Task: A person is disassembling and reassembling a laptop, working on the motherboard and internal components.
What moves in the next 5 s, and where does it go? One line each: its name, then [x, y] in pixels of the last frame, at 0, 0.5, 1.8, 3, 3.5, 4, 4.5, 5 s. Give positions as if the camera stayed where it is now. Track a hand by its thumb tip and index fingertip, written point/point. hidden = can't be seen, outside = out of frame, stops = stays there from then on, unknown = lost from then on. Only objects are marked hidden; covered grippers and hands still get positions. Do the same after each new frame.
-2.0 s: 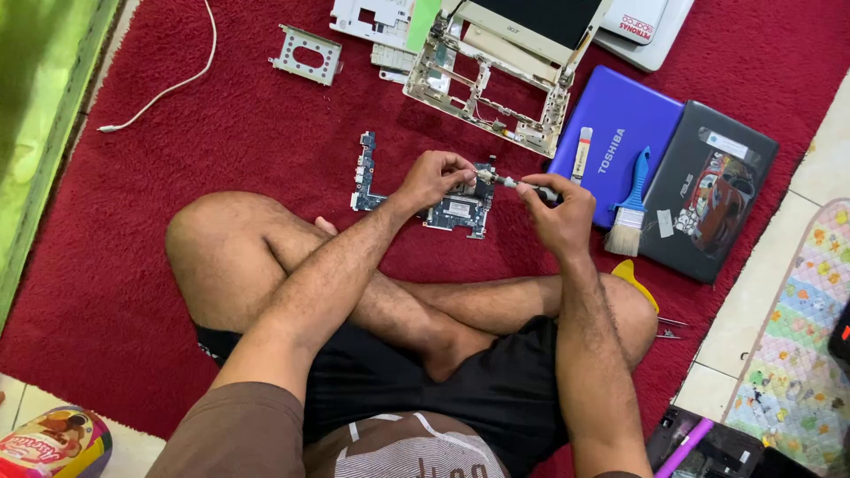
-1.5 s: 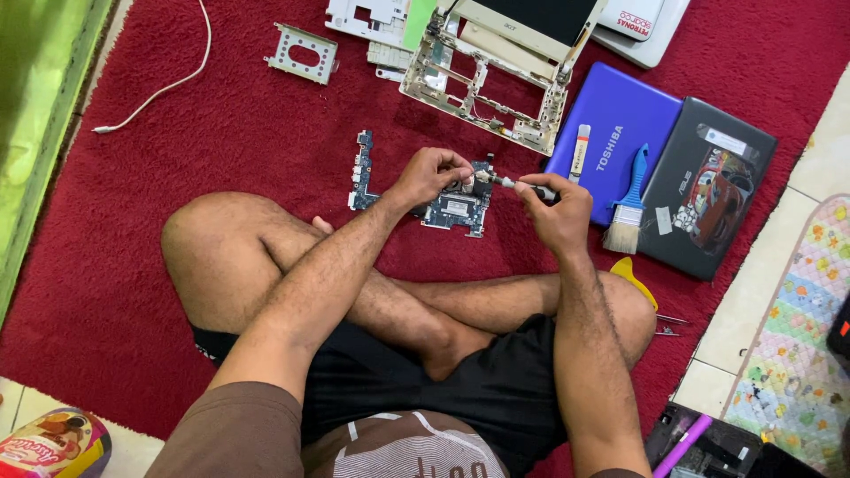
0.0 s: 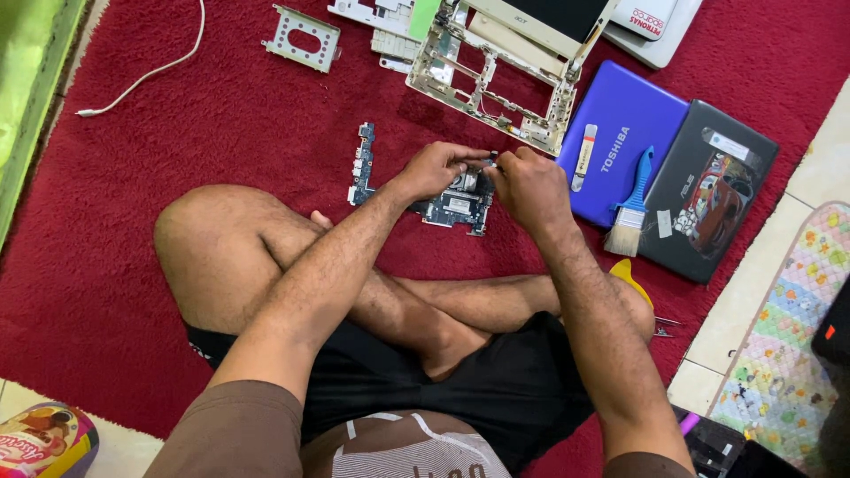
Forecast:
black and silver screwdriver: [502, 167] hidden hidden [535, 190] [535, 194] [528, 195] [503, 199] hidden
left hand: [463, 168]/[492, 152] [395, 118]/[409, 114] [422, 113]/[417, 127] [469, 171]/[469, 161] [473, 175]/[472, 165] [468, 172]/[467, 166] [449, 182]/[451, 166] [446, 184]/[449, 170]
right hand: [492, 170]/[501, 170] [495, 166]/[495, 158] [490, 167]/[489, 133] [525, 185]/[528, 180] [524, 187]/[526, 188] [513, 188]/[517, 181] [487, 195]/[492, 194] [474, 195]/[471, 185]

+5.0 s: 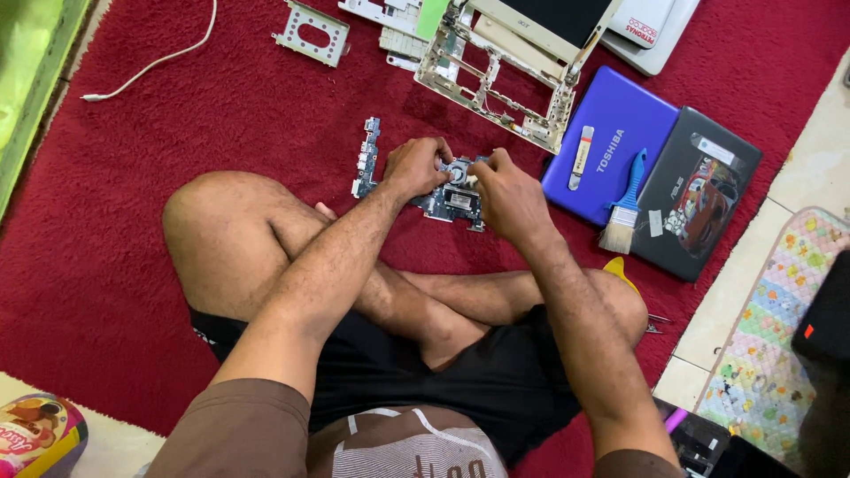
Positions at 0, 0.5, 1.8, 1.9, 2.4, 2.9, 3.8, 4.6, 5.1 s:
black and silver screwdriver: hidden hidden hidden hidden [545, 183] [545, 221] stops
blue laptop motherboard: [446, 197] [447, 199] [450, 200] [450, 199] [450, 198] [451, 195] [517, 163] [636, 136] [627, 134]
white Acer laptop chassis with screen: [514, 45] [514, 45] [514, 45] [514, 45] [514, 45] [514, 45] [514, 45] [515, 52] [480, 117]
left hand: [447, 178]/[451, 164] [448, 179]/[450, 166] [445, 180]/[450, 169] [445, 180]/[449, 168] [443, 173]/[437, 161] [429, 217]/[422, 194] [468, 190]/[477, 164] [470, 130]/[479, 110] [440, 207]/[441, 190]
right hand: [476, 186]/[473, 177] [474, 183]/[470, 167] [474, 196]/[465, 157] [473, 193]/[470, 175] [543, 188]/[539, 177] [494, 210]/[495, 201] [545, 193]/[561, 174] [632, 181]/[647, 179] [627, 179]/[640, 173]

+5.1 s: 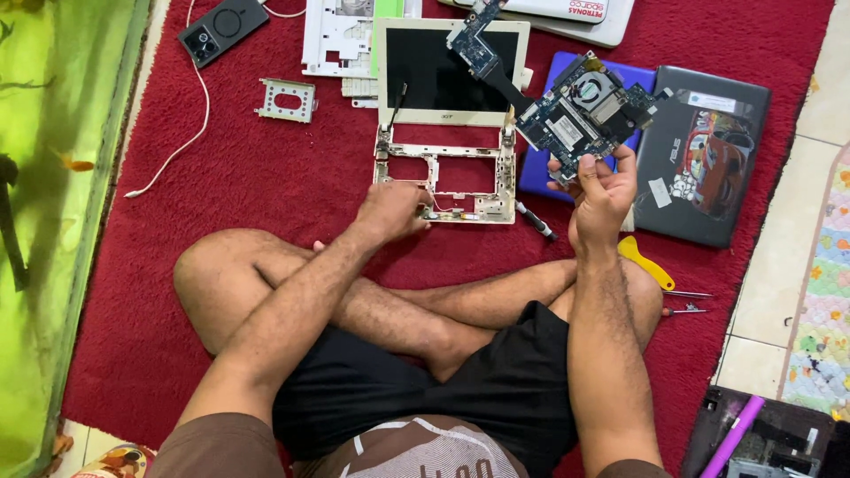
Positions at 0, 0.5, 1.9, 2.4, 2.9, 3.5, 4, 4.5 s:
blue laptop motherboard: [563, 114] [483, 127] [438, 186] [428, 191] stops
left hand: [427, 225]/[426, 209] [429, 219]/[426, 201] [400, 191]/[400, 188] [393, 177]/[389, 169] [399, 171]/[394, 165] [402, 166]/[396, 164] [404, 173]/[395, 173] [399, 180]/[376, 165]
right hand: [588, 157]/[602, 148] [520, 174]/[538, 164] [515, 166]/[530, 149] [493, 203]/[514, 189] [495, 210]/[514, 189] [498, 208]/[514, 192] [501, 210]/[516, 192] [505, 210]/[517, 192]

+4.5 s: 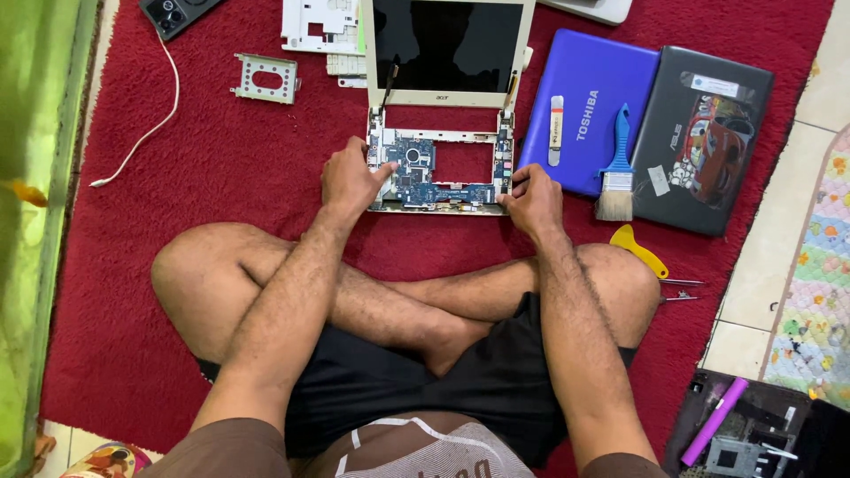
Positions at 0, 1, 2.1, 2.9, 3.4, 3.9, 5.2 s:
blue laptop motherboard: [424, 182] [427, 182] [428, 183] [428, 183] [422, 181] [418, 181] [404, 184]
left hand: [392, 170]/[367, 153] [376, 161]/[366, 149] [377, 170]/[369, 154] [367, 155]/[371, 150] [366, 135]/[373, 122] [378, 134]/[378, 129] [379, 158]/[376, 147]
right hand: [503, 201]/[515, 182] [445, 216]/[441, 208] [438, 220]/[439, 217] [428, 224]/[440, 223] [428, 215]/[424, 149] [427, 223]/[403, 147] [400, 211]/[379, 147]

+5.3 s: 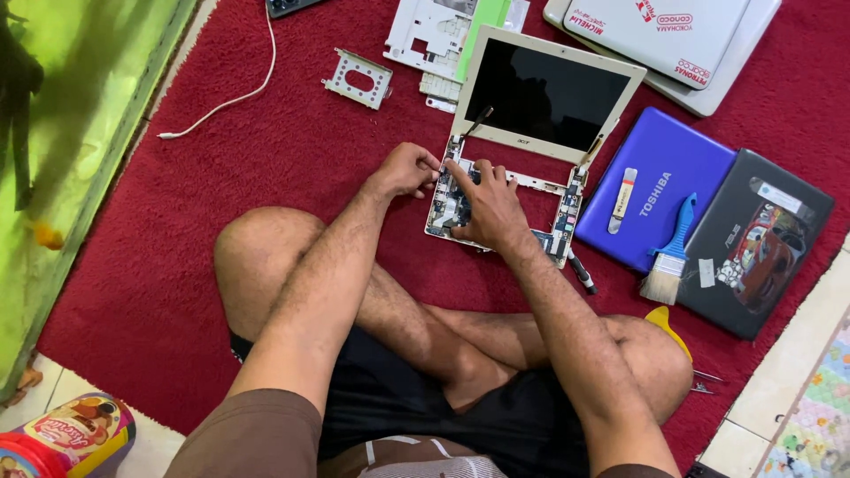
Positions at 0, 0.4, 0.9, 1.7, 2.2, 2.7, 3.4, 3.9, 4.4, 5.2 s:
blue laptop motherboard: [462, 210] [463, 212] [463, 215] [468, 212] [465, 214] [466, 214] [475, 224] stops
right hand: [455, 235]/[450, 166] [454, 236]/[451, 171] [460, 235]/[454, 180] [454, 233]/[458, 179] [454, 235]/[459, 175] [453, 236]/[458, 167] [457, 175]/[456, 166] [454, 174]/[455, 168] [463, 143]/[490, 108] [456, 178]/[449, 173]

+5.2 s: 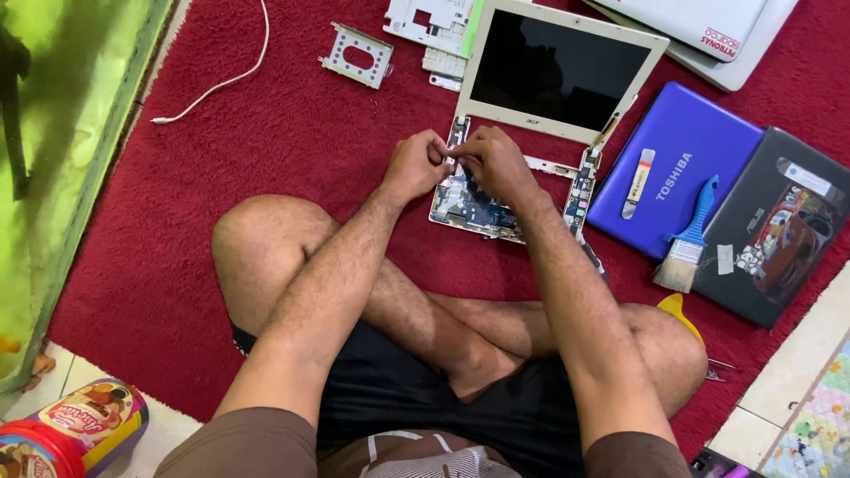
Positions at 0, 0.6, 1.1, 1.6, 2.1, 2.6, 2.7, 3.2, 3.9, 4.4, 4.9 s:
left hand: [451, 172]/[450, 155] [453, 175]/[454, 165] [453, 177]/[454, 173] stops

